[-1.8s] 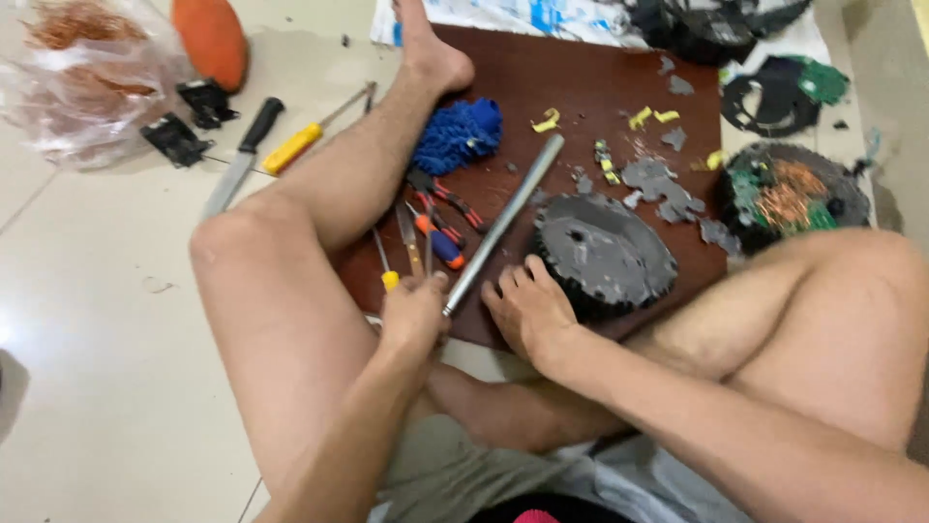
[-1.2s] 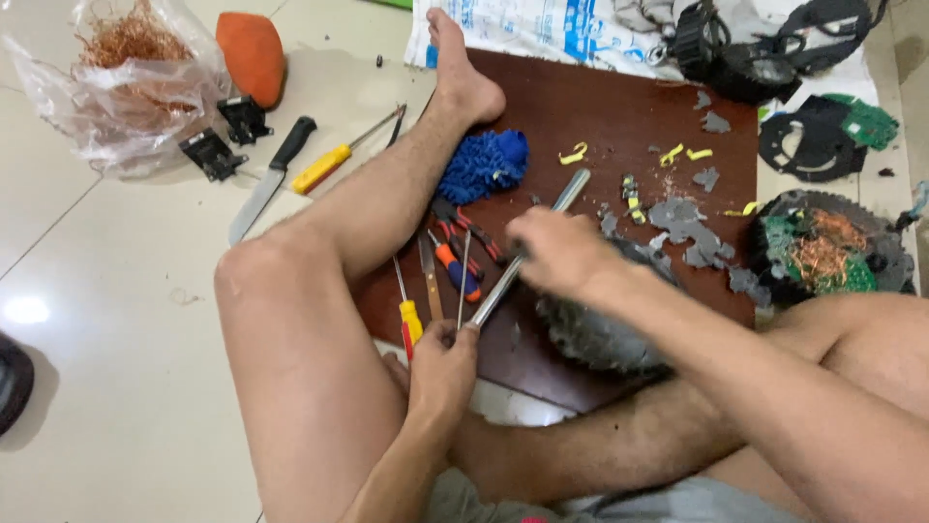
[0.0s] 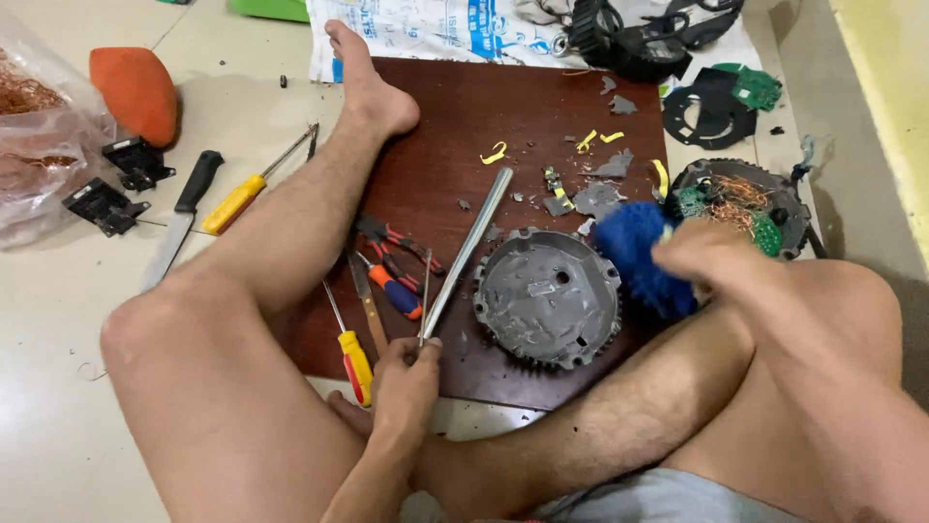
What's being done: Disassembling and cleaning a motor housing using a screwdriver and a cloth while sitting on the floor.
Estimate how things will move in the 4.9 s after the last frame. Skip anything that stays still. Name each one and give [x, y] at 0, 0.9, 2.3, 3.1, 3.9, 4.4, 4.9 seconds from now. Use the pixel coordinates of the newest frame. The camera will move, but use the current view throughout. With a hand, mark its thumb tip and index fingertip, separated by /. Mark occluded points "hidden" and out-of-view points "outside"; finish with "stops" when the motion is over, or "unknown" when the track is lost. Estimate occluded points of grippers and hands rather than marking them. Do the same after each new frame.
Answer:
gray finned motor housing: [549, 298] [549, 298] [549, 298] [549, 298] [562, 302] [570, 294] [565, 304]
blue microfiber cloth: [643, 254] [618, 230] [477, 163] [560, 150] [447, 221] stops
shiny metal tube: [466, 253] [469, 249] [405, 251] [411, 300] stops
thin dark-shafted screwdriver: [424, 308] [417, 309] [414, 300] [395, 312] [483, 369] hidden hidden
left hand: [431, 341]/[428, 349] [426, 340]/[430, 349] [430, 326]/[419, 345] [404, 331]/[403, 331] [474, 397]/[476, 373] [511, 390]/[515, 393] [503, 407]/[505, 407]
right hand: [656, 246]/[678, 271] [616, 252]/[632, 264] [515, 170]/[526, 149] [551, 144]/[549, 126] [618, 288]/[614, 275] [624, 266]/[629, 257] [624, 280]/[624, 264]

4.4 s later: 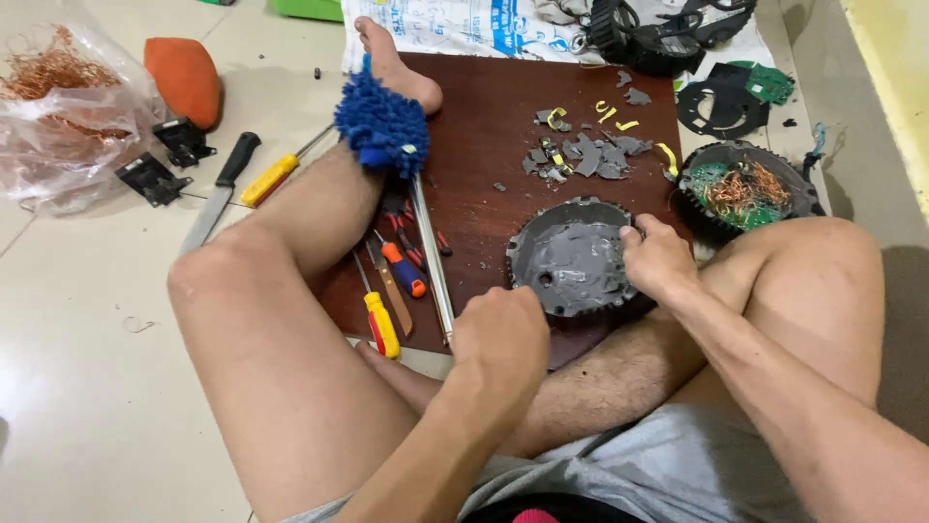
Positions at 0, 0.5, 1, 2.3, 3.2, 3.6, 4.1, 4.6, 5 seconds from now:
left hand: [518, 330]/[521, 336] [511, 341]/[512, 343] [512, 310]/[513, 316] [513, 288]/[496, 291] [466, 314]/[475, 321] [488, 283]/[477, 288] [512, 350]/[511, 321] [506, 317]/[510, 305] [513, 299]/[516, 299]
right hand: [625, 230]/[631, 225] [625, 239]/[626, 228] [638, 241]/[643, 220] [617, 235]/[629, 224] [612, 237]/[627, 229] [606, 233]/[621, 222] [608, 238]/[623, 222] stops

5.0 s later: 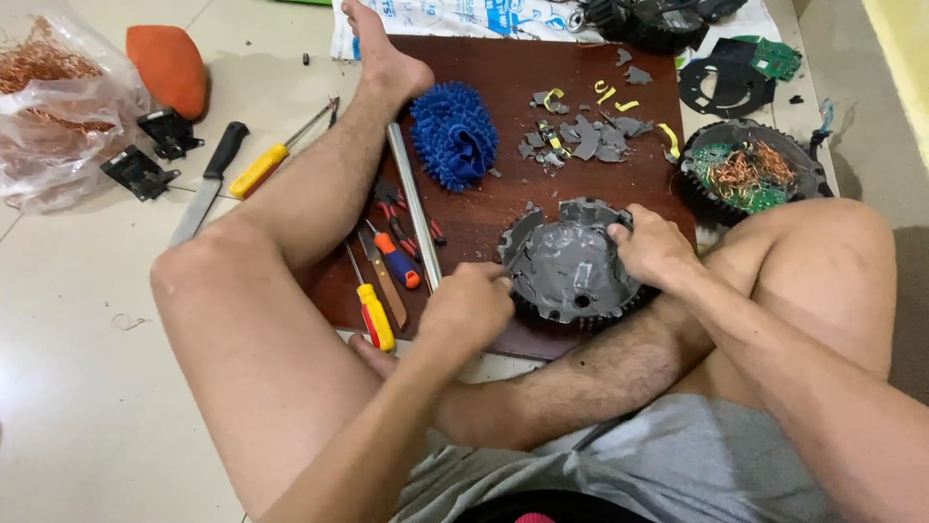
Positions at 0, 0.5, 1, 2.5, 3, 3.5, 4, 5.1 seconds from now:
gray finned motor housing: [573, 264] [559, 278] [559, 277] [546, 283] [552, 283] stops
thin dark-shafted screwdriver: [508, 272] [497, 276] [540, 290] [478, 293] [482, 288] [498, 274] [497, 295] hidden
left hand: [509, 289]/[513, 288] [476, 310]/[481, 310] [523, 325]/[530, 319] [442, 354]/[472, 327] [457, 333]/[466, 315] [480, 285]/[488, 281] [482, 332]/[492, 330] [497, 295]/[499, 303]
right hand: [615, 227]/[623, 225] [593, 236]/[601, 231] [593, 238]/[604, 231] [593, 232]/[595, 246] [589, 245]/[598, 246] [601, 240]/[611, 239] [594, 248]/[604, 244] [592, 248]/[604, 244]

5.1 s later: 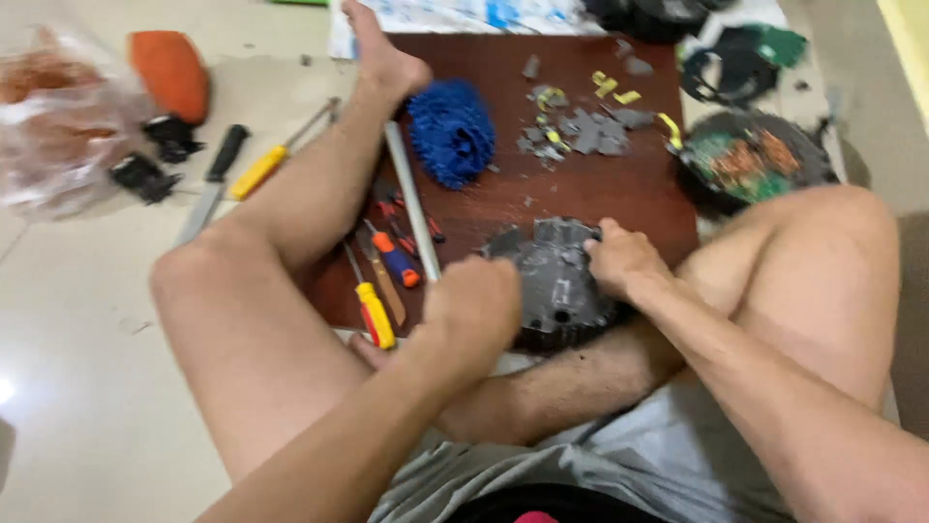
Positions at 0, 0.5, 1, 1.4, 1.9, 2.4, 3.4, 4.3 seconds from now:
gray finned motor housing: [552, 282] [548, 283] [550, 284] [547, 292] [537, 286] [533, 291] [542, 273] [538, 280]
left hand: [491, 293]/[494, 300] [486, 309]/[489, 302] [485, 298]/[489, 300] [487, 252]/[490, 259] [489, 292]/[489, 292] [473, 333]/[480, 331] [543, 334]/[540, 346] [522, 323]/[524, 322]
right hand: [590, 243]/[602, 238] [586, 247]/[600, 244] [584, 249]/[597, 248] stops

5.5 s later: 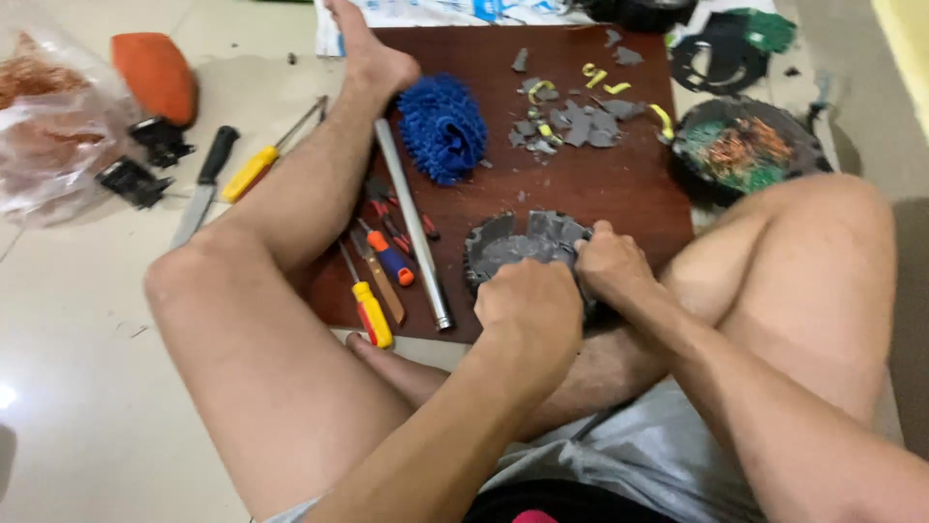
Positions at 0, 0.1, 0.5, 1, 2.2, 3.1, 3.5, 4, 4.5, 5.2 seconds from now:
gray finned motor housing: [533, 264] [533, 265] [536, 259] [539, 257] [537, 243] [540, 252] [541, 248] [539, 251] [532, 242] [540, 248]
left hand: [545, 293]/[545, 303] [535, 296]/[538, 308] [530, 323]/[536, 309] [538, 355]/[552, 348] [567, 284]/[569, 300] [557, 333]/[556, 335] [551, 345]/[547, 331] [522, 322]/[526, 326] [539, 297]/[545, 305] [532, 330]/[537, 317]
right hand: [582, 242]/[596, 242] [581, 239]/[596, 238] [586, 206]/[630, 228] [590, 189]/[604, 224] [605, 206]/[601, 226] [608, 213]/[604, 231] [607, 209]/[603, 224] [602, 211]/[600, 225] [596, 212]/[597, 223] [605, 213]/[600, 226]

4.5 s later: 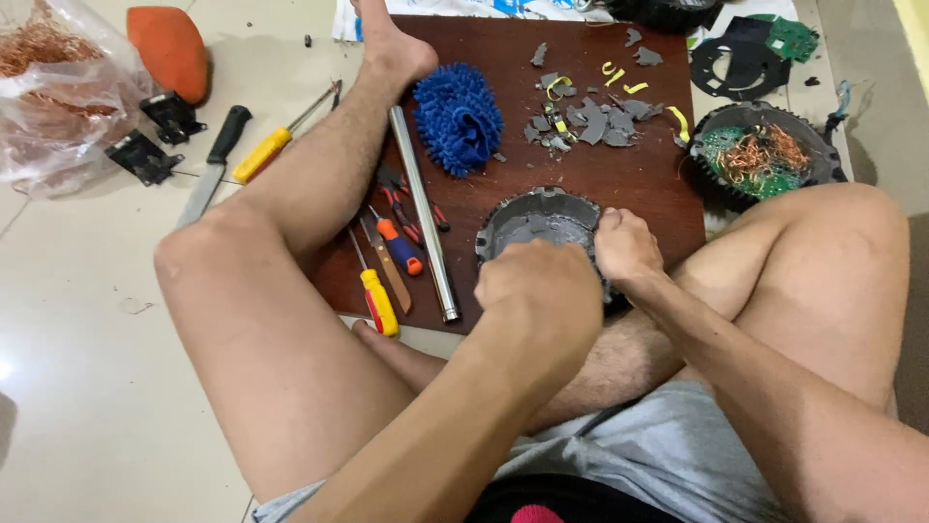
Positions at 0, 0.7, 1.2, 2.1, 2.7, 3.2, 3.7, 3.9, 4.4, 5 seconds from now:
gray finned motor housing: [543, 237] [550, 243] [553, 243] [554, 242] [551, 232] [542, 271] [541, 274] [542, 273] [540, 276] [534, 270]
thin dark-shafted screwdriver: hidden hidden hidden hidden hidden [527, 247] [522, 248] [520, 248] [506, 252] hidden
left hand: [553, 291]/[558, 299] [542, 323]/[547, 311] [546, 327]/[539, 304] [563, 324]/[563, 330] [556, 298]/[554, 306] [521, 273]/[515, 277] [521, 271]/[517, 278] [506, 277]/[495, 284] [489, 259]/[493, 261] [522, 339]/[526, 344]
right hand: [609, 210]/[609, 222] [618, 211]/[612, 224] [619, 211]/[614, 224] [623, 214]/[613, 226] [620, 214]/[616, 230] [592, 216]/[591, 234] [579, 222]/[582, 236] [588, 220]/[589, 236] [584, 221]/[582, 246] [592, 220]/[580, 258]

